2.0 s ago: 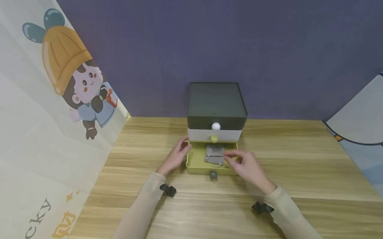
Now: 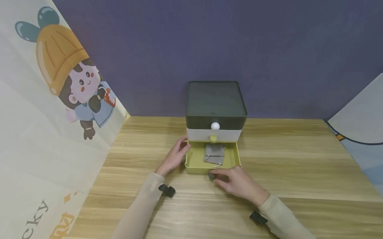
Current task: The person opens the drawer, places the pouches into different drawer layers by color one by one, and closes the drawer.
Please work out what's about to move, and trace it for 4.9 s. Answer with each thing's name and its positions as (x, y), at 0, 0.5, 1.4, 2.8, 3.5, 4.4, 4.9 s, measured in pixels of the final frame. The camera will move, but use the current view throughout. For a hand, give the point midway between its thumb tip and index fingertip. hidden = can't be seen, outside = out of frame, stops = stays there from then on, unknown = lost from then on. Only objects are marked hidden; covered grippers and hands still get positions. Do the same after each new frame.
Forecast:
yellow drawer with dark round knob: (213, 160) (213, 160) (213, 158) (214, 154) (213, 153) (214, 151) (213, 149)
right hand: (213, 180) (213, 178) (214, 174) (214, 168) (215, 165) (214, 159) (214, 156)

